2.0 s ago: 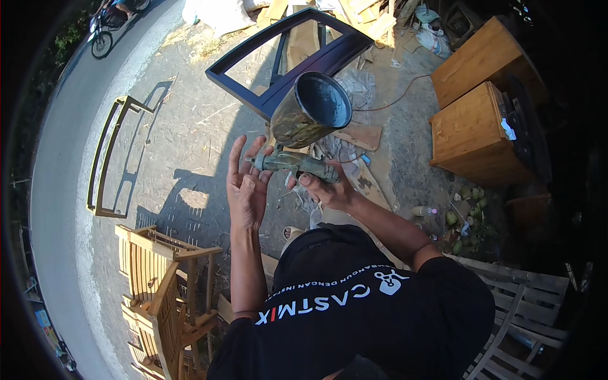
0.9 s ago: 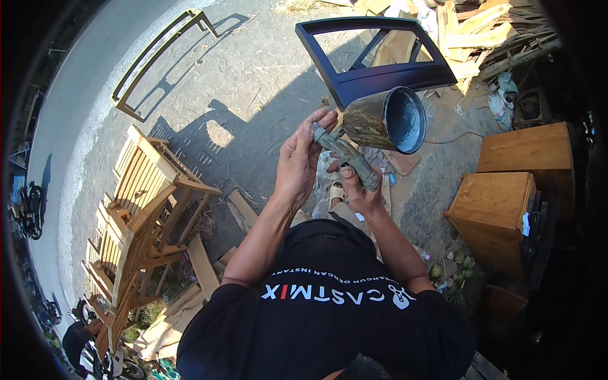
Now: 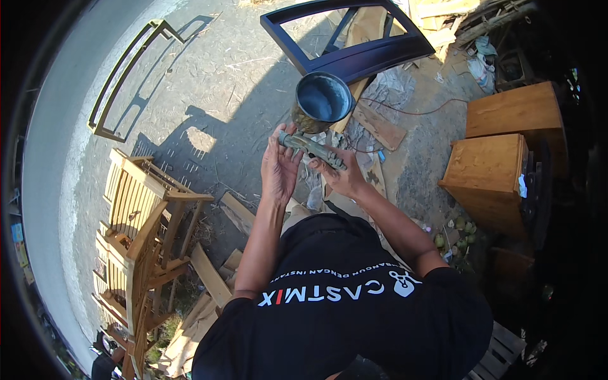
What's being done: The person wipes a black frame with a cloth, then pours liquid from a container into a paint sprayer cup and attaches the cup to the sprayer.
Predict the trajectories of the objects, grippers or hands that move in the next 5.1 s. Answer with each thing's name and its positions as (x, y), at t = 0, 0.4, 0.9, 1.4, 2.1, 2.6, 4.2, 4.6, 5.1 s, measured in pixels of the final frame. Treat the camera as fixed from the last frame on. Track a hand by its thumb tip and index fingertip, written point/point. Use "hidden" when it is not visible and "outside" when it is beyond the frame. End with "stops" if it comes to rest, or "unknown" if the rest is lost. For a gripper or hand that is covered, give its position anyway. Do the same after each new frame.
metal paint spray gun with cup: (315, 123) (383, 167) (425, 181) (435, 189) (451, 114) (447, 82) (386, 148) (376, 137) (346, 152)
red air hose: (418, 113) (418, 113) (418, 113) (391, 102) (469, 85) (511, 125) (482, 149) (423, 139) (423, 139)
left hand: (269, 137)/(284, 125) (318, 163)/(316, 159) (366, 162)/(361, 164) (375, 158)/(372, 152) (411, 142)/(406, 140) (422, 149)/(412, 142) (374, 181)/(374, 180) (297, 155)/(308, 137) (269, 160)/(287, 143)
right hand: (314, 158)/(317, 151) (366, 188)/(369, 177) (414, 182)/(412, 184) (423, 184)/(418, 189) (446, 119)/(438, 116) (451, 94)/(428, 92) (383, 175)/(378, 164) (382, 170)/(374, 162) (369, 181)/(363, 175)

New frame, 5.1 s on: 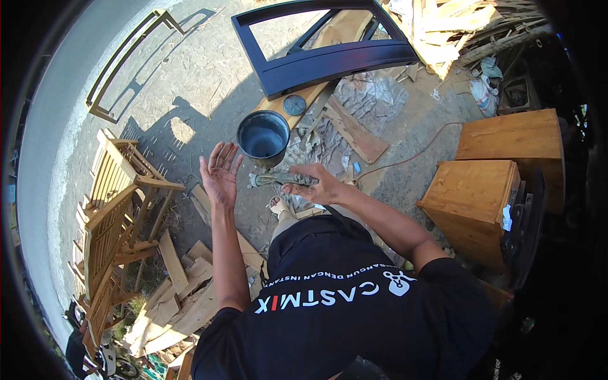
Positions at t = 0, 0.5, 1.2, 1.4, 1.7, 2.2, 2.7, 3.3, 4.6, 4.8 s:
metal paint spray gun with cup: (268, 157) (255, 162) (256, 160) (258, 159) (284, 142) (327, 109) (387, 69) (360, 40) (384, 66) (441, 72)
left hand: (198, 158)/(221, 143) (192, 165)/(212, 151) (194, 162)/(214, 150) (200, 154)/(221, 145) (221, 136)/(242, 131) (266, 111)/(277, 111) (292, 94)/(293, 95) (320, 62)/(311, 53) (268, 94)/(249, 90) (278, 97)/(258, 90)
right hand: (288, 190)/(286, 183) (277, 197)/(276, 189) (275, 191)/(271, 182) (281, 187)/(273, 179) (301, 175)/(294, 167) (352, 139)/(340, 135) (394, 87)/(387, 92) (369, 52)/(366, 58) (393, 80)/(390, 86) (436, 80)/(431, 89)

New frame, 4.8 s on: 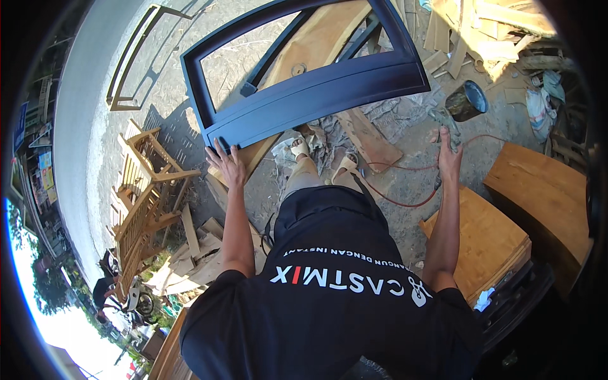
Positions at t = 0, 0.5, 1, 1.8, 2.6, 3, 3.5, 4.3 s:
metal paint spray gun with cup: (456, 112) (381, 111) (469, 83) outside (213, 13) (248, 88) (458, 40) (437, 100)
small round blue-grey lid: (237, 171) (231, 171) (268, 107) (382, 71) (335, 139) (284, 152) (230, 178) (275, 158)
left hand: (233, 149)/(215, 142) (239, 166)/(221, 164) (257, 116)/(252, 105) (376, 80)/(363, 73) (339, 134)/(324, 128) (306, 142)/(293, 132) (236, 168)/(219, 180) (433, 107)/(422, 51)
right hand: (440, 128)/(433, 136) (389, 139)/(388, 137) (471, 95)/(465, 110) (430, 13)/(427, 18) (228, 32)/(245, 26) (276, 100)/(291, 93) (445, 55)/(438, 60) (417, 120)/(423, 108)

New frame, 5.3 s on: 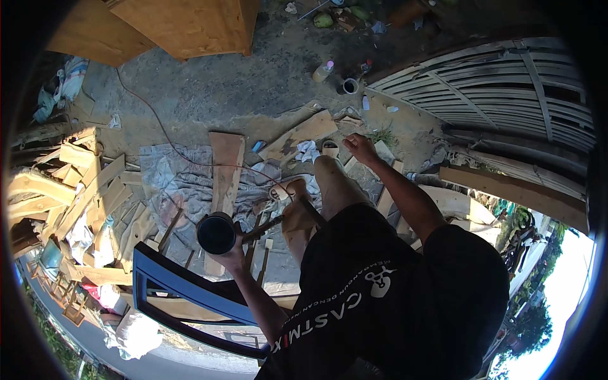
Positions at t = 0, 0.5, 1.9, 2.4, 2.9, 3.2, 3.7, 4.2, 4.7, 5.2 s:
metal paint spray gun with cup: (220, 234) (278, 144) (317, 102) (316, 105) (316, 105) (317, 106) (319, 107) (317, 102) (302, 87) (302, 87)
clear plastic cup of dark paint: (351, 86) (351, 86) (341, 94) (334, 100) (332, 101) (332, 102) (334, 103) (342, 99) (353, 87) (351, 86)
left hand: (237, 226)/(205, 223) (290, 148)/(271, 132) (320, 109)/(313, 91) (321, 113)/(314, 94) (321, 113)/(315, 94) (321, 114)/(316, 95) (323, 115)/(319, 96) (322, 110)/(317, 94) (308, 96)/(303, 85) (308, 94)/(302, 83)
right hand: (340, 143)/(345, 140) (350, 116)/(361, 110) (336, 102)/(341, 82) (334, 109)/(333, 88) (335, 109)/(333, 90) (335, 109)/(333, 91) (339, 110)/(335, 92) (337, 107)/(341, 90) (345, 88)/(357, 82) (343, 88)/(357, 81)

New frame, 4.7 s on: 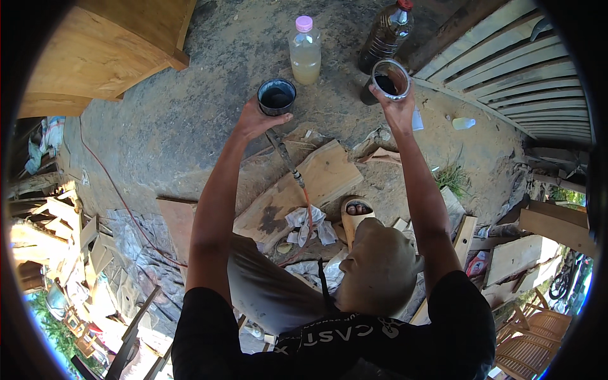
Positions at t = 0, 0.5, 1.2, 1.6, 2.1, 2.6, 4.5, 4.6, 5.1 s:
metal paint spray gun with cup: (275, 103) (279, 102) (276, 104) (285, 100) (266, 108) (257, 110) (268, 103) (268, 103) (268, 96)
thin flat wooden strip: hidden hidden hidden hidden (387, 241) (387, 238) (301, 109) (299, 110) (278, 105)
left hand: (291, 118)/(280, 96) (294, 114)/(281, 93) (286, 122)/(275, 93) (286, 119)/(277, 92) (273, 120)/(270, 104) (265, 125)/(264, 111) (277, 119)/(262, 92) (279, 118)/(263, 91) (279, 110)/(261, 85)
right hand: (370, 88)/(394, 71) (366, 89)/(394, 70) (392, 127)/(411, 119) (338, 155)/(346, 149) (424, 211)/(426, 213) (381, 236)/(395, 241) (317, 121)/(318, 107) (315, 120)/(315, 105) (296, 118)/(298, 99)

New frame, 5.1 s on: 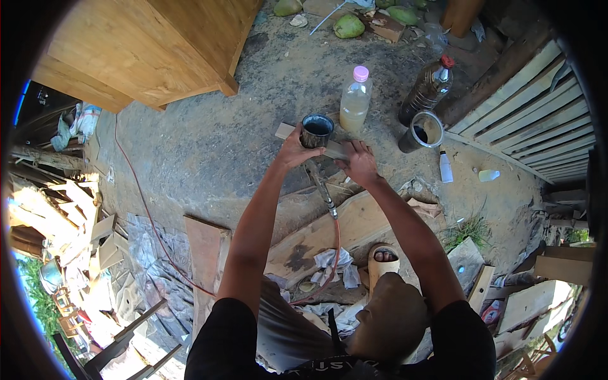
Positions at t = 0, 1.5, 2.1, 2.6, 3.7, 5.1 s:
metal paint spray gun with cup: (315, 136) (315, 139) (311, 140) (315, 138) (314, 141) (353, 182)
left hand: (325, 151)/(309, 124) (325, 155)/(311, 126) (318, 154)/(305, 125) (324, 155)/(311, 125) (322, 157)/(310, 127) (359, 197)/(349, 165)
right hand: (339, 161)/(343, 143) (338, 168)/(341, 148) (338, 168)/(338, 150) (336, 169)/(338, 149) (339, 167)/(341, 146) (353, 227)/(358, 215)

